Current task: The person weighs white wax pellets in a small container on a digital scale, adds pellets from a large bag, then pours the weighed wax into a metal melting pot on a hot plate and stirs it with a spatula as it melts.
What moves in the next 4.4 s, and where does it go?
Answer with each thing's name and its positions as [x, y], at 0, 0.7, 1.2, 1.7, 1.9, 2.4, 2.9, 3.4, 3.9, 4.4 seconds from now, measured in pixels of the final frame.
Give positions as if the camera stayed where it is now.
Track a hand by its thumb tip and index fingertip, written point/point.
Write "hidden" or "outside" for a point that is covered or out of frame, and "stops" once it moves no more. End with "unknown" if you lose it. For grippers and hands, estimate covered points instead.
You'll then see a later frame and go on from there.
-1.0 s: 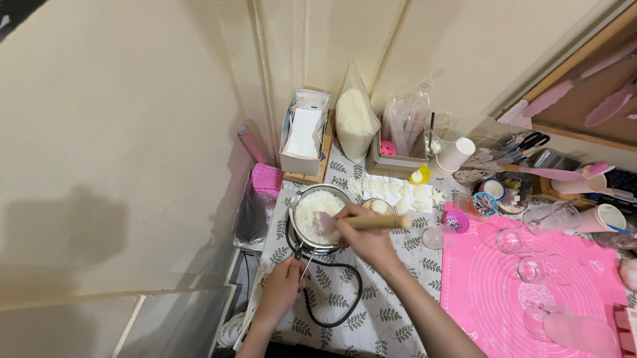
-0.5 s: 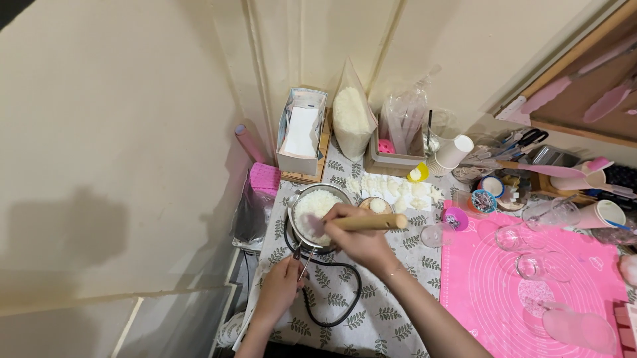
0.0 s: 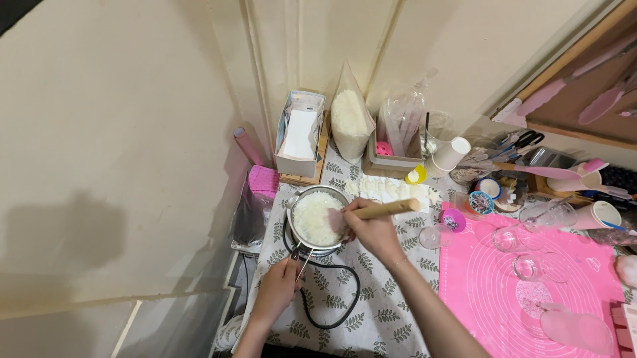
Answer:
pink spatula with wooden handle: [372, 212] [369, 208] [363, 216] [364, 211] [351, 220] [384, 202] [360, 202] [376, 197] [386, 206] [369, 205]
right hand: [346, 214]/[345, 218] [346, 212]/[343, 215] [339, 221]/[334, 222] [338, 214]/[334, 216] [331, 222]/[330, 230] [359, 206]/[350, 211] [340, 210]/[338, 212] [352, 206]/[347, 207] [358, 210]/[350, 214] [346, 210]/[343, 211]

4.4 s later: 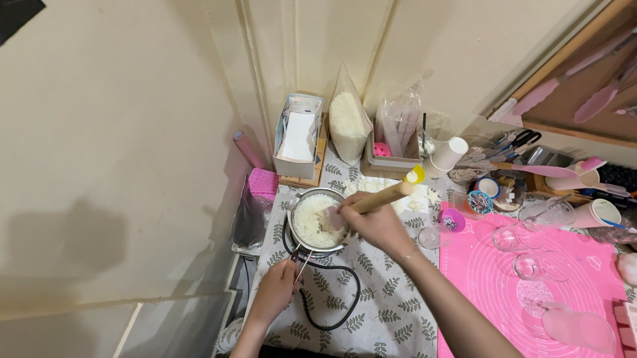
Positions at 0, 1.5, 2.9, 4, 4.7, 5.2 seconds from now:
pink spatula with wooden handle: [367, 204] [365, 204] [363, 221] [342, 221] [397, 222] [363, 202]
right hand: [345, 209]/[342, 211] [338, 210]/[332, 211] [339, 222]/[333, 224] [320, 226]/[322, 229] [374, 217]/[362, 221] [341, 207]/[337, 211]

